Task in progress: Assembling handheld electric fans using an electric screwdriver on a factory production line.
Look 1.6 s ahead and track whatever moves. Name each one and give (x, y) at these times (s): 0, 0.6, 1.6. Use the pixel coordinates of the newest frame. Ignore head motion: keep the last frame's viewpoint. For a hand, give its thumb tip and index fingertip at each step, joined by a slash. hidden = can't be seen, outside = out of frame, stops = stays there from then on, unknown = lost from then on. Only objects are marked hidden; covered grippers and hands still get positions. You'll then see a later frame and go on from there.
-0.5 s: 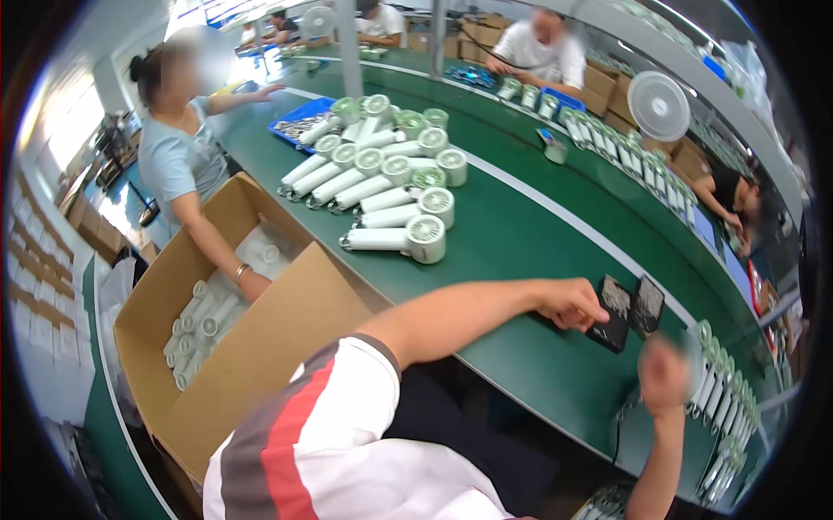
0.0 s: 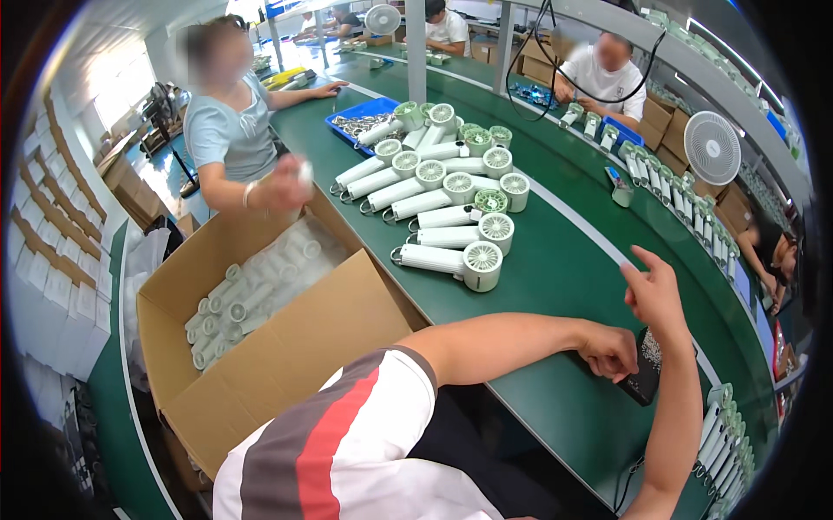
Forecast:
partly assembled handheld fan with blue battery: (618, 187) (618, 187) (591, 163)
left hand: (633, 370)/(614, 380) (633, 380)/(612, 379) (628, 386)/(618, 384)
right hand: (625, 265)/(631, 249) (617, 230)/(624, 231) (614, 191)/(633, 191)

